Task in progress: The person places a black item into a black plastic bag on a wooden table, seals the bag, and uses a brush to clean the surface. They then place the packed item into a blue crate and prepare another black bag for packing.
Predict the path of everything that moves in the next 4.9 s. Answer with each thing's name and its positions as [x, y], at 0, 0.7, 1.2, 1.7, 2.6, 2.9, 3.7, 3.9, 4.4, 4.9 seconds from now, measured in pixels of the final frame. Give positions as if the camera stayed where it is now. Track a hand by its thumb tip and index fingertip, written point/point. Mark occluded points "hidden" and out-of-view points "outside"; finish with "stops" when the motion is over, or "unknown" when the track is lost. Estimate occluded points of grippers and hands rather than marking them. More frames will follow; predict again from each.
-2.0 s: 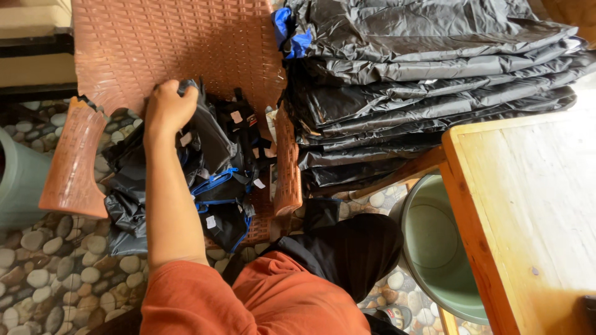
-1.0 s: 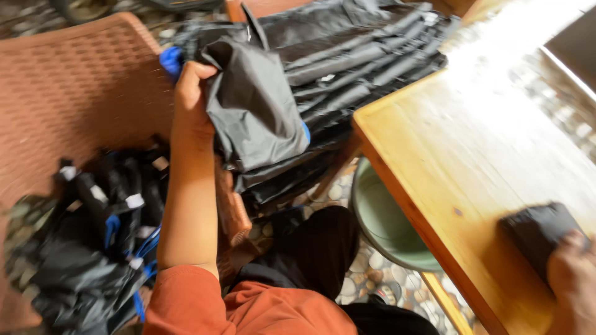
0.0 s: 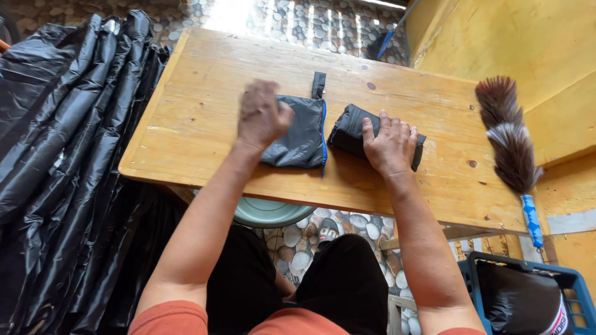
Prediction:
black pouch with blue zipper: [292, 133] [298, 99] [285, 131] [278, 134] [273, 114] [275, 113] [274, 120] [268, 127] stops
left hand: [282, 106]/[277, 87] [298, 74]/[298, 85] [309, 78]/[315, 85] [340, 149]/[312, 131] [318, 132]/[305, 135] [312, 135]/[308, 131] [313, 135]/[313, 125] [319, 137]/[306, 124] [320, 131]/[308, 127] [316, 133]/[308, 127]
right hand: [365, 120]/[382, 114] [366, 120]/[384, 112] [365, 121]/[383, 112] [369, 118]/[385, 113] [356, 160]/[380, 121] stops

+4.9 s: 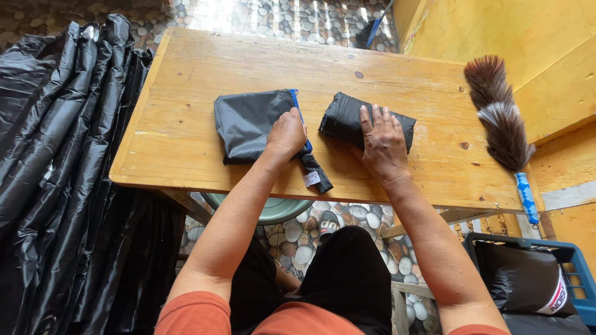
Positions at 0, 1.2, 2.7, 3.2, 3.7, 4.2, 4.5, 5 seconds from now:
black pouch with blue zipper: [259, 125] [277, 106] [289, 100] [276, 108] [272, 110] [259, 111] [263, 108] [272, 94]
folded black fabric bundle: [367, 125] [367, 124] [364, 130] [356, 127] [353, 124] [349, 120] [353, 106] [342, 123]
left hand: [304, 126]/[295, 121] [318, 105]/[319, 107] [332, 116]/[329, 114] [323, 109]/[320, 108] [314, 123]/[313, 116] [300, 138]/[288, 132] [296, 133]/[291, 131] [303, 110]/[296, 108]
right hand: [348, 148]/[363, 109] [355, 151]/[365, 112] [351, 154]/[355, 118] [335, 146]/[344, 114] [336, 143]/[343, 111] [335, 142]/[343, 107] [347, 124]/[364, 98] [337, 147]/[348, 111]

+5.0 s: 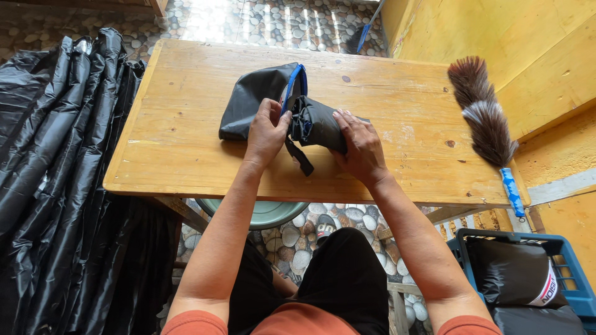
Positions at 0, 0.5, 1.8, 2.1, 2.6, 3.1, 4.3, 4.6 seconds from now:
black pouch with blue zipper: [259, 100] [259, 107] [253, 120] [249, 116] [259, 131] [268, 135] [283, 84] [285, 108]
folded black fabric bundle: [328, 126] [326, 109] [327, 128] [326, 128] [325, 130] [325, 131] [324, 115] [325, 119]
left hand: [290, 115]/[283, 113] [292, 137]/[286, 128] [289, 136]/[274, 128] [296, 135]/[287, 98] [300, 121]/[279, 92] [305, 125]/[290, 114] [291, 123]/[283, 117] [304, 150]/[305, 152]
right hand: [325, 149]/[333, 114] [322, 131]/[337, 104] [311, 147]/[311, 113] [310, 148]/[309, 113] [310, 154]/[304, 120] [306, 154]/[310, 125] [308, 125]/[322, 97] [314, 124]/[320, 97]

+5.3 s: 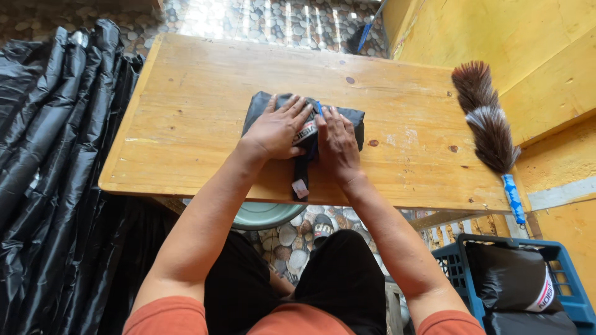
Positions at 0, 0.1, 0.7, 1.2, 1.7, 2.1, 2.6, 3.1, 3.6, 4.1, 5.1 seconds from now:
black pouch with blue zipper: [279, 125] [280, 123] [282, 125] [291, 121] [287, 122] [286, 124] [286, 121] [288, 120] [286, 127] [286, 131] [288, 131]
folded black fabric bundle: [333, 128] [334, 127] [337, 127] [341, 124] [338, 124] [338, 116] [340, 114] hidden hidden hidden hidden
left hand: [303, 156]/[310, 107] [319, 153]/[314, 109] [324, 143]/[314, 108] [335, 158]/[328, 110] [328, 164]/[324, 115] [330, 160]/[321, 108] [331, 157]/[328, 109] [330, 161]/[331, 110] [326, 138]/[326, 101] [327, 136]/[322, 102] [331, 137]/[324, 103]
right hand: [320, 132]/[318, 118] [316, 151]/[317, 111] [335, 119]/[345, 125] [323, 130]/[330, 117] [322, 138]/[332, 116] [321, 127]/[342, 102] [337, 120]/[330, 122] [327, 114]/[326, 116] [318, 116]/[322, 121] [335, 115]/[330, 117] [334, 104]/[330, 114]

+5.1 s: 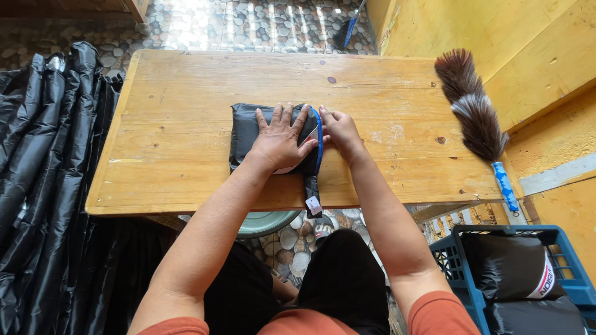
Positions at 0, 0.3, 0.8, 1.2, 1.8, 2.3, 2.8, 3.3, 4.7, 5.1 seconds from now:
left hand: [316, 142]/[307, 108] [316, 142]/[306, 108] [327, 142]/[318, 109] [326, 145]/[309, 112] [322, 145]/[312, 111] [309, 131]/[305, 111] [306, 115]/[293, 111] [306, 114]/[298, 114] [303, 107]/[300, 108] [305, 106]/[302, 110]
right hand: [318, 107]/[316, 117] [308, 111]/[308, 113] [317, 105]/[318, 113] [310, 114]/[314, 118] [319, 146]/[317, 136] [308, 137]/[301, 137] [305, 135]/[301, 135] [300, 138]/[298, 139] [300, 137]/[300, 122] [291, 136]/[292, 118]

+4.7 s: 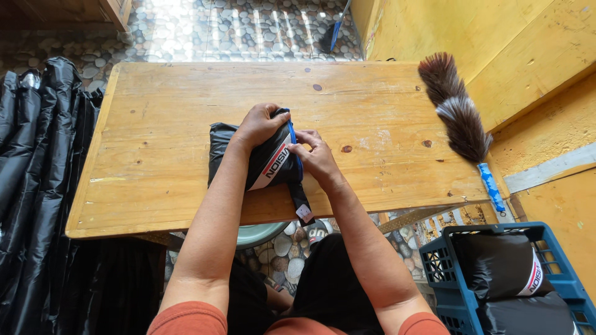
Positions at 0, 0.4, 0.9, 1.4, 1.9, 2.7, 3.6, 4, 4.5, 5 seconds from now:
black pouch with blue zipper: [256, 154] [256, 155] [257, 155] [258, 156] [269, 154] [273, 149] [275, 150] stops
left hand: [291, 116]/[288, 116] [292, 115]/[290, 119] [294, 114]/[290, 115] [295, 117]/[291, 114] [310, 109]/[300, 116] [308, 112]/[301, 112] [307, 109]/[310, 109] stops
right hand: [289, 146]/[288, 131] [280, 147]/[280, 129] [277, 144]/[281, 128] [290, 127]/[286, 135] [305, 133]/[305, 137] [312, 132]/[312, 132] [330, 118]/[321, 116] [319, 113]/[316, 115] [318, 111]/[317, 111] [321, 122]/[322, 123]

